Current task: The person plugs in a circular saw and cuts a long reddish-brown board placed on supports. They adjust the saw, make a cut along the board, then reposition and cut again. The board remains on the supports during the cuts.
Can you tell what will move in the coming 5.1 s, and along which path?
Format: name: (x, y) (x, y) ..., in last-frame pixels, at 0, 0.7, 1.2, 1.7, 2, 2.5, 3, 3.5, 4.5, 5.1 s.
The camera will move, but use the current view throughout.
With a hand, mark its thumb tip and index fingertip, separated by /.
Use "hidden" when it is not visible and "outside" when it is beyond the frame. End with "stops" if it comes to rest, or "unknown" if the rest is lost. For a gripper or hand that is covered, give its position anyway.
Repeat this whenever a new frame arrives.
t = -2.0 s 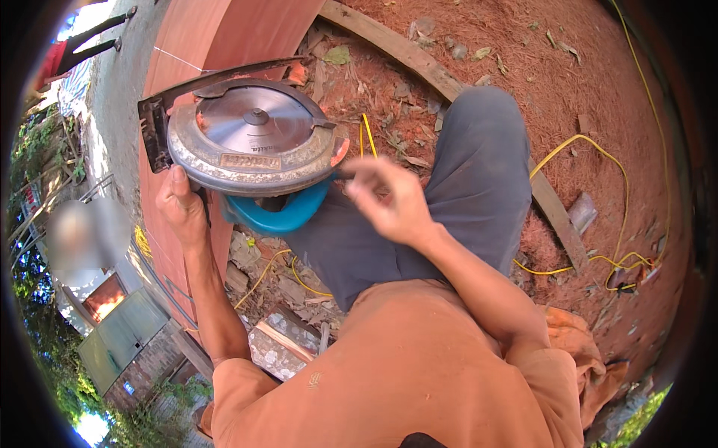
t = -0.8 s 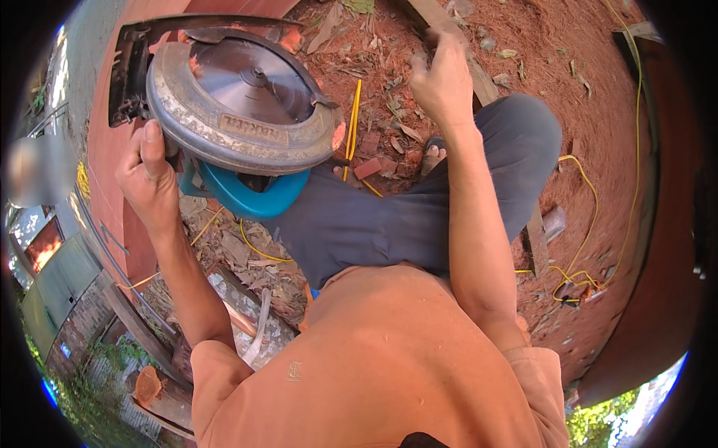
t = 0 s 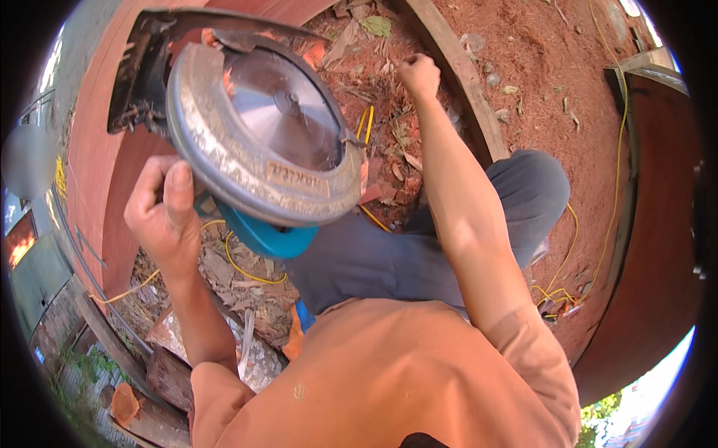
teal and silver circular saw: (258, 137) (232, 153) (224, 147) (231, 142) (233, 140) (237, 139) (244, 144) (248, 141) (262, 136) (277, 125)
small wood sliver: hidden (383, 69) (345, 169) (337, 180) (334, 187) (345, 183) (343, 189) hidden hidden hidden
left hand: (179, 162)/(185, 175) (131, 194)/(154, 201) (125, 176)/(147, 185) (128, 165)/(149, 175) (128, 164)/(151, 171) (131, 162)/(154, 172) (135, 172)/(156, 178) (152, 166)/(167, 171) (174, 159)/(186, 166) (248, 163)/(230, 165)
right hand: (404, 64)/(407, 62) (398, 63)/(406, 63) (353, 158)/(352, 163) (346, 176)/(343, 177) (345, 193)/(344, 185) (364, 181)/(362, 172) (355, 191)/(348, 187) (408, 136)/(411, 114) (359, 70)/(357, 55) (238, 8)/(240, 10)

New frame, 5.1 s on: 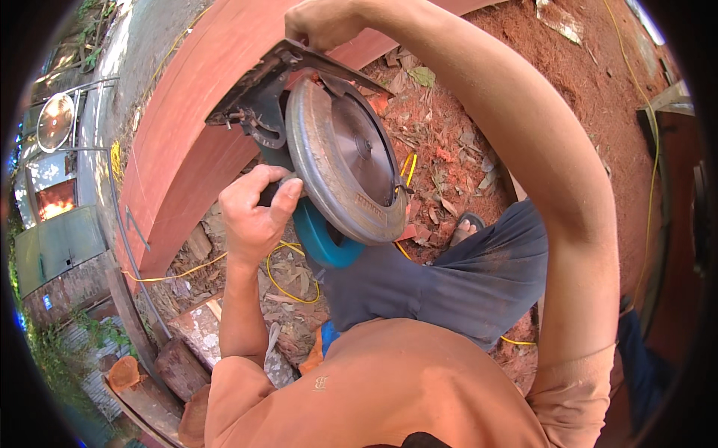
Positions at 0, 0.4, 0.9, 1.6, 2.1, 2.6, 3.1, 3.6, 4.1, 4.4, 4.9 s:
teal and silver circular saw: (328, 157) (340, 156) (336, 159) (328, 157) (321, 162) (325, 164) (328, 158) (328, 160) (338, 170) stops
left hand: (301, 182)/(286, 182) (314, 185)/(295, 182) (306, 188)/(290, 184) (290, 167)/(281, 169) (264, 171)/(264, 175) (272, 171)/(267, 170) (276, 162)/(270, 161) (279, 165)/(272, 162) (285, 175)/(276, 171) (283, 173)/(275, 169) (291, 170)/(281, 168)
right hand: (303, 55)/(304, 56) (322, 60)/(327, 61) (323, 63)/(315, 65) (400, 200)/(401, 184) (341, 201)/(343, 184) (305, 91)/(345, 57) (403, 188)/(405, 172) (395, 230)/(396, 217) (331, 152)/(357, 107) (313, 104)/(358, 61) (308, 108)/(348, 42)

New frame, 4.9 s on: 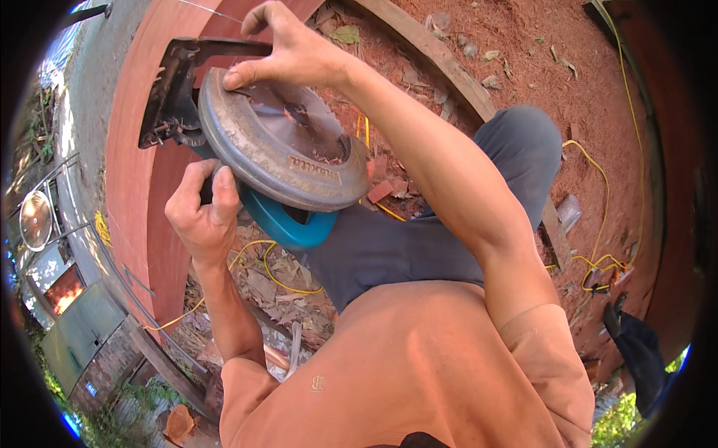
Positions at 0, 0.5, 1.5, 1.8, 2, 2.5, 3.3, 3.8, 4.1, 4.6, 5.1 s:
teal and silver circular saw: (271, 146) (274, 141) (254, 111) (227, 81) (222, 81) (201, 78) (208, 80) (209, 80) (217, 85) (217, 93) (216, 86)
left hand: (224, 166)/(219, 169) (235, 167)/(227, 169) (174, 72)/(184, 109) (153, 24)/(165, 48) (148, 27)/(156, 46) (260, 179)/(250, 174) (235, 155)/(247, 134) (244, 154)/(260, 132) (229, 172)/(254, 147) (208, 181)/(240, 158) (216, 173)/(243, 152)
right hand: (218, 105)/(243, 31) (255, 118)/(254, 22) (305, 197)/(289, 165) (208, 181)/(192, 114) (173, 174)/(170, 106) (153, 166)/(143, 95) (178, 154)/(171, 95) (178, 134)/(177, 78) (197, 163)/(180, 107) (198, 187)/(177, 129) (145, 187)/(173, 120)

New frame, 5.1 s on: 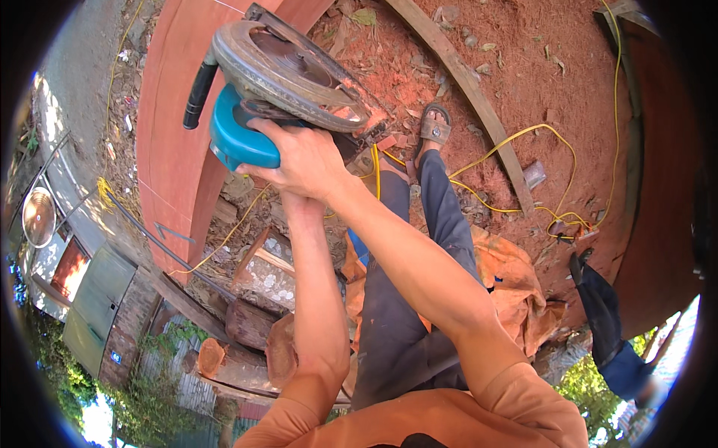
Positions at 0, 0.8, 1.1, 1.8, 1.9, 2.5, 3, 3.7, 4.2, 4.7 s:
teal and silver circular saw: (280, 90) (284, 88) (285, 89) (267, 90) (265, 90) (287, 86) (288, 82) stops
left hand: (287, 152)/(300, 132) (316, 155)/(319, 142) (268, 177)/(271, 168) (351, 99)/(338, 65) (340, 91)/(323, 55) (240, 24)/(239, 44) (241, 19)/(238, 38) (244, 22)/(239, 47) stops
right hand: (244, 174)/(255, 122) (257, 171)/(262, 125) (264, 167)/(267, 125) (270, 153)/(272, 117) (274, 155)/(273, 119) (278, 153)/(269, 122) (286, 142)/(269, 116) (292, 146)/(275, 118) stops

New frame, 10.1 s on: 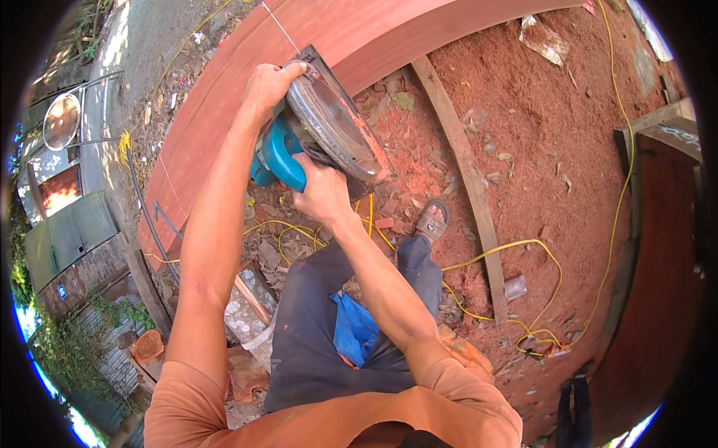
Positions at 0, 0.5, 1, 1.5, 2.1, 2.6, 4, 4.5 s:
teal and silver circular saw: (317, 129) (316, 127) (315, 124) (313, 122) (311, 119) (309, 115) (303, 107) (302, 105)
left hand: (303, 68)/(286, 87) (302, 66)/(289, 86) (299, 63)/(288, 84) (297, 61)/(285, 82) (296, 58)/(282, 80) (293, 55)/(279, 76) (290, 48)/(276, 69) (286, 49)/(276, 67)
right hand: (296, 185)/(294, 161) (297, 183)/(294, 161) (295, 180)/(292, 158) (293, 179)/(290, 156) (291, 175)/(288, 148) (289, 174)/(287, 151) (284, 161)/(280, 138) (281, 158)/(278, 136)

